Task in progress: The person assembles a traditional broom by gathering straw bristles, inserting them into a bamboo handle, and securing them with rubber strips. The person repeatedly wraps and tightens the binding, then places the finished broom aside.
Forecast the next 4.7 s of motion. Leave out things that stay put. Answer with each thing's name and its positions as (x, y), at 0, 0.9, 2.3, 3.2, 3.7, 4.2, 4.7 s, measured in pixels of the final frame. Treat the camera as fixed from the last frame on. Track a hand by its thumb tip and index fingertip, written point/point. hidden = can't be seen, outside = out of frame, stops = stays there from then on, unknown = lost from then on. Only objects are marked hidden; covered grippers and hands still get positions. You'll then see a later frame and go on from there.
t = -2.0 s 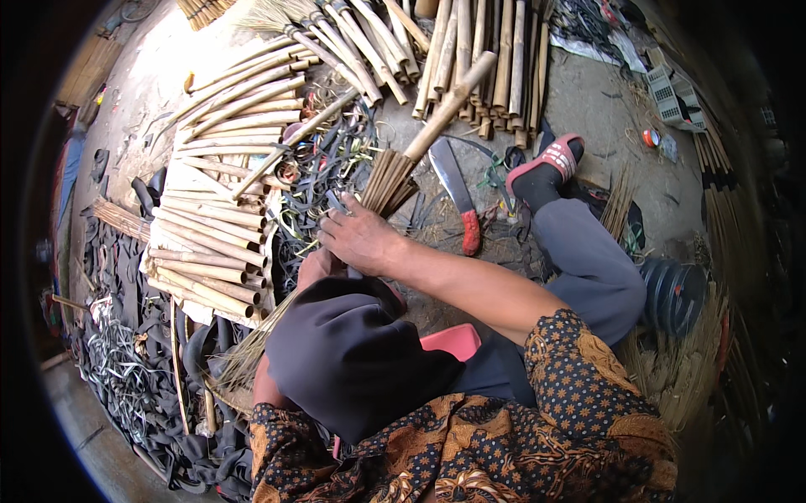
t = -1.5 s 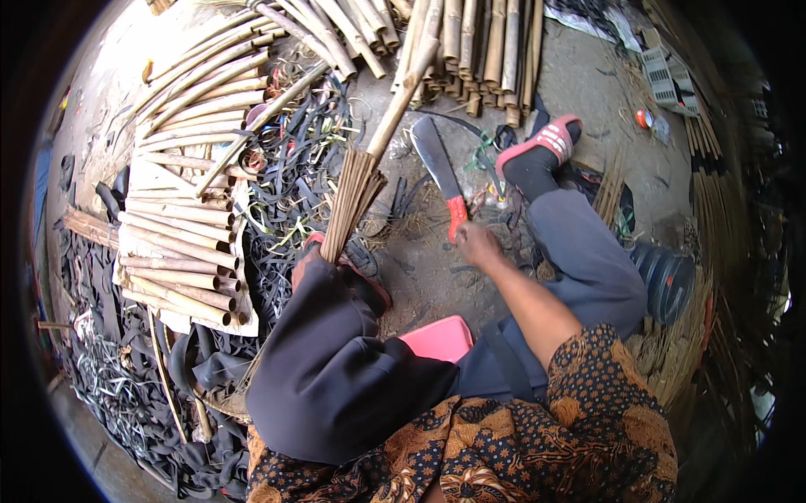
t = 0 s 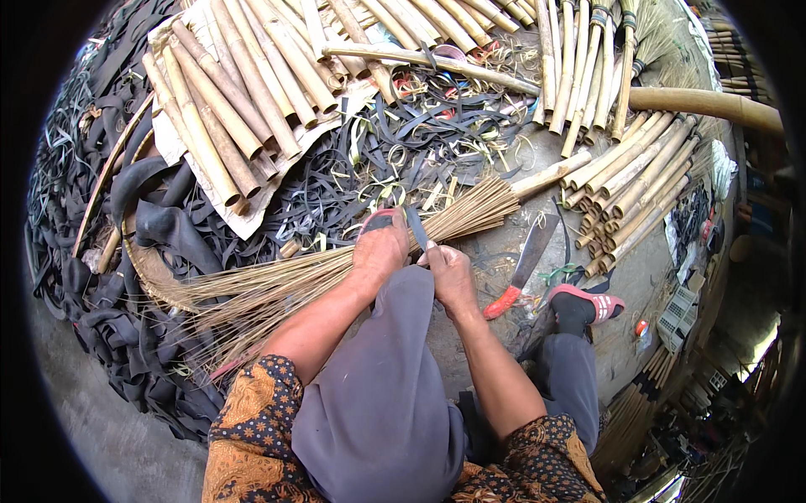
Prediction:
straw broom with bamboo handle: (422, 234) (427, 268) (423, 266) (429, 245) stops
dark rubber strip: (417, 229) (425, 264) (409, 268) (417, 256) (419, 247) stops
left hand: (394, 246)/(390, 211) (413, 297)/(425, 282) (432, 277)/(419, 286) (421, 270)/(405, 242) (431, 260)/(407, 250) (430, 260)/(415, 251) (432, 264)/(415, 248)
right hand: (427, 244)/(421, 262) (424, 255)/(420, 234) (421, 265)/(420, 260) (438, 259)/(447, 256) (419, 273)/(435, 273) (439, 269)/(446, 272) (423, 272)/(428, 265)

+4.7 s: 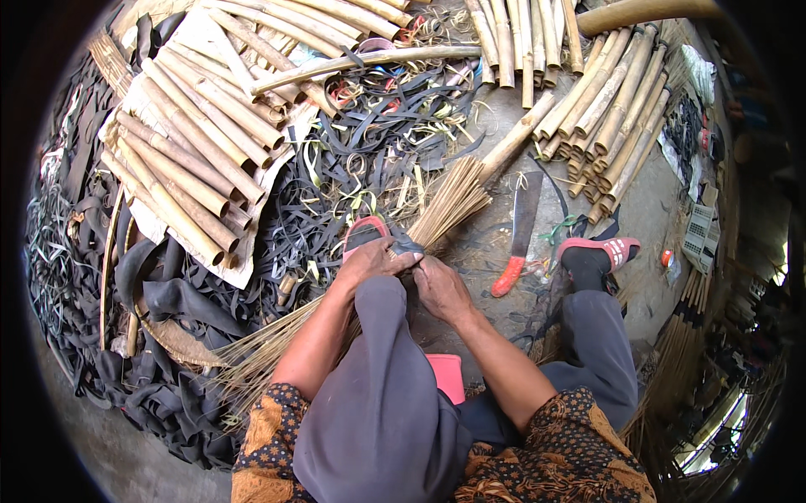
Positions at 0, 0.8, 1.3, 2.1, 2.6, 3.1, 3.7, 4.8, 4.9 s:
straw broom with bamboo handle: (411, 240) (414, 230) (399, 244) (403, 242) (381, 240) (405, 262) (418, 254) stops
machete with red handle: (521, 234) (524, 230) (532, 235) (470, 231) (478, 250) (521, 285) (496, 299) (476, 301) (474, 296)
left hand: (419, 261)/(403, 248) (431, 250)/(401, 227) (409, 263)/(390, 243) (410, 261)/(391, 242) (381, 251)/(376, 236) (405, 292)/(412, 264) (415, 277)/(410, 249) (417, 281)/(403, 252) (414, 279)/(400, 249)
right hand: (413, 271)/(418, 262) (482, 259)/(508, 245) (518, 250)/(523, 251) (489, 247)/(497, 249) (478, 266)/(483, 267) (500, 291)/(499, 296) (483, 301)/(486, 302) (472, 306)/(477, 308) (473, 301)/(477, 303)

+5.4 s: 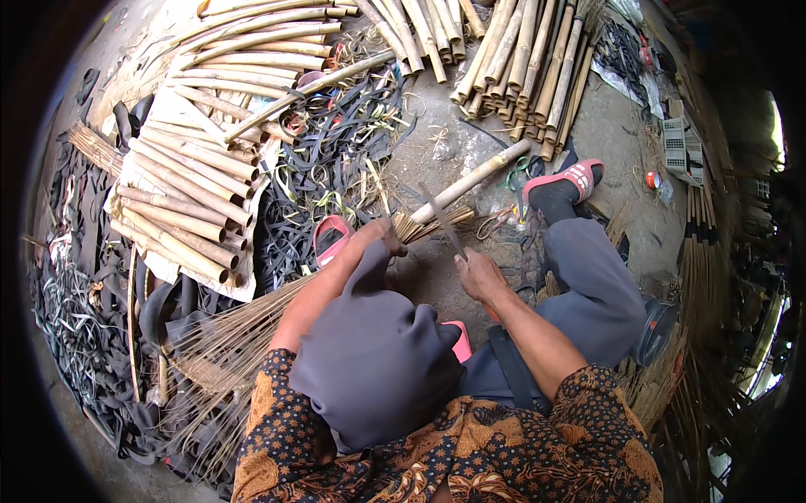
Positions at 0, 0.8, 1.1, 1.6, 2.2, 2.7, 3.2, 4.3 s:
machete with red handle: (452, 235) (465, 236) (447, 239) (479, 229) (444, 241) (443, 256) (453, 238) (422, 255)
right hand: (457, 260)/(462, 262) (473, 252)/(478, 255) (454, 265)/(461, 270) (479, 241)/(482, 247) (452, 267)/(458, 271) (452, 271)/(457, 273) (454, 265)/(458, 269) (433, 273)/(440, 275)

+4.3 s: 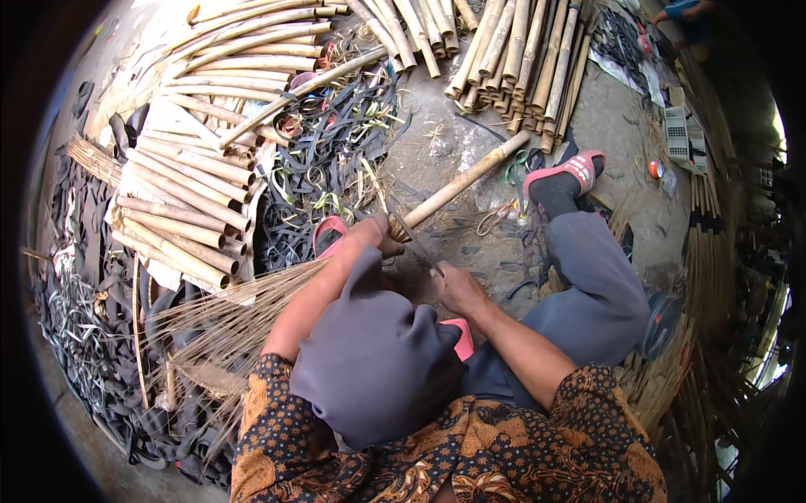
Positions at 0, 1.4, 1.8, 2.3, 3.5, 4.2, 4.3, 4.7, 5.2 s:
straw broom with bamboo handle: (392, 230) (390, 232) (389, 231) (391, 235) (391, 237) (391, 235) (389, 236) (385, 232) (366, 242)
machete with red handle: (422, 254) (423, 249) (424, 252) (427, 260) (419, 256) (416, 238) (410, 246) (469, 206) (466, 201)
left hand: (398, 249)/(383, 238) (398, 247)/(375, 245) (402, 252)/(383, 248) (401, 250)/(385, 251) (400, 258)/(382, 258) (397, 259)/(385, 256) (398, 259)/(385, 253) (394, 257)/(377, 236) (352, 269)/(337, 239)
right hand: (433, 271)/(440, 273) (431, 265)/(435, 267) (431, 269)/(438, 271) (434, 271)/(441, 271) (431, 269)/(437, 270) (427, 263)/(434, 263) (427, 263)/(433, 263) (447, 248)/(467, 211) (393, 239)/(378, 215)

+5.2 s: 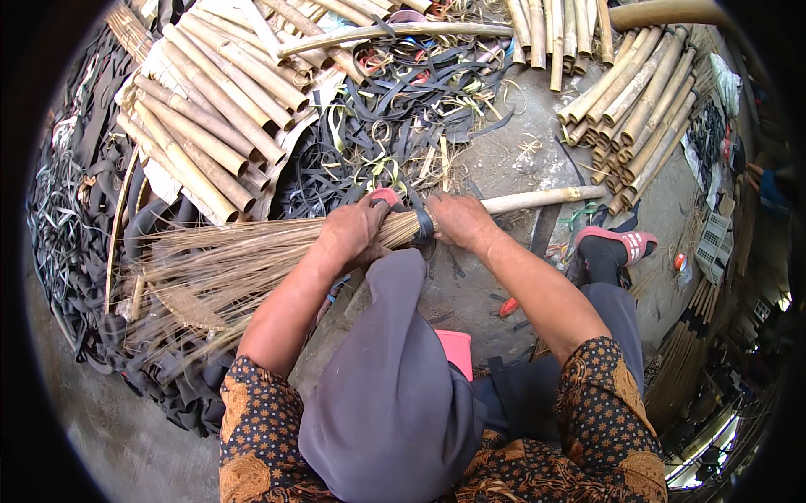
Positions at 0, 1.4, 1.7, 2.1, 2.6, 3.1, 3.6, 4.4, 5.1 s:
straw broom with bamboo handle: (409, 226) (417, 225) (419, 222) (423, 222) (427, 222) (429, 221) (423, 215) (420, 215) (417, 221)
dark rubber strip: (423, 221) (428, 226) (430, 220) (415, 143) hidden hidden hidden hidden hidden
long dark rubber strip: hidden hidden hidden hidden hidden (478, 188) (558, 268) (439, 223) (430, 246)
left hand: (384, 249)/(378, 210) (424, 247)/(411, 228) (425, 235)/(417, 216) (422, 221)/(420, 216) (423, 221)/(422, 219) (421, 217)/(420, 217) (416, 213)/(415, 212) (421, 230)/(413, 193) (409, 240)/(407, 218)
right hand: (438, 234)/(433, 203) (442, 230)/(439, 215) (440, 225)/(434, 200) (423, 156)/(412, 146) (430, 154)/(423, 144) (485, 176)/(486, 172) (575, 280)/(576, 261) (447, 240)/(436, 250) (440, 283)/(428, 286)

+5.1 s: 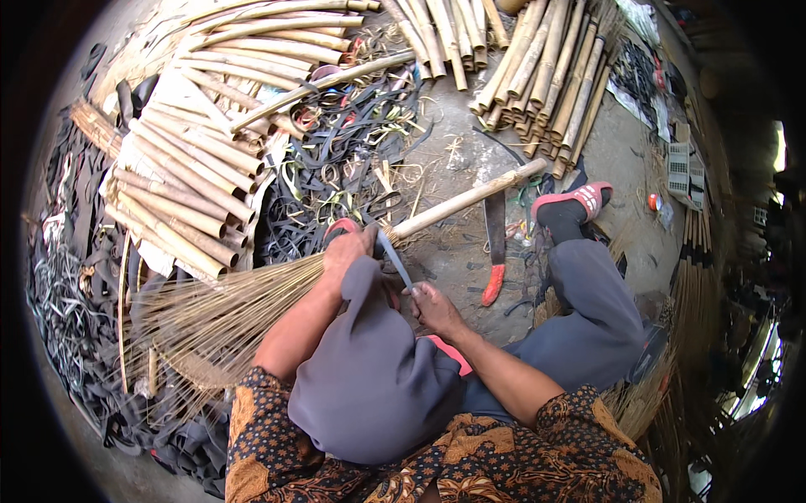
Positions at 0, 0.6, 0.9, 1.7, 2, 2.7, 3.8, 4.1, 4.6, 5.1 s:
straw broom with bamboo handle: (377, 240) (383, 258) (373, 238) (378, 228) (375, 231) (377, 226) (374, 225) (372, 226) (377, 231) (378, 229)
long dark rubber strip: (394, 258) (384, 257) (375, 236) (379, 228) stops
left hand: (374, 258)/(367, 240) (395, 284)/(399, 268) (390, 255)/(388, 237) (389, 244)/(369, 233) (382, 242)/(362, 226) (371, 239)/(362, 233) (373, 242)/(357, 233) (369, 244)/(356, 234) (387, 253)/(358, 222) (367, 233)/(368, 221)
right hand: (412, 288)/(403, 294) (401, 240)/(405, 237) (408, 221)/(406, 211) (389, 220)/(393, 232) (389, 219)/(390, 229) (382, 219)/(382, 231) (384, 223)/(386, 236) (394, 229)/(395, 238) (387, 222)/(394, 231) (388, 222)/(400, 234)

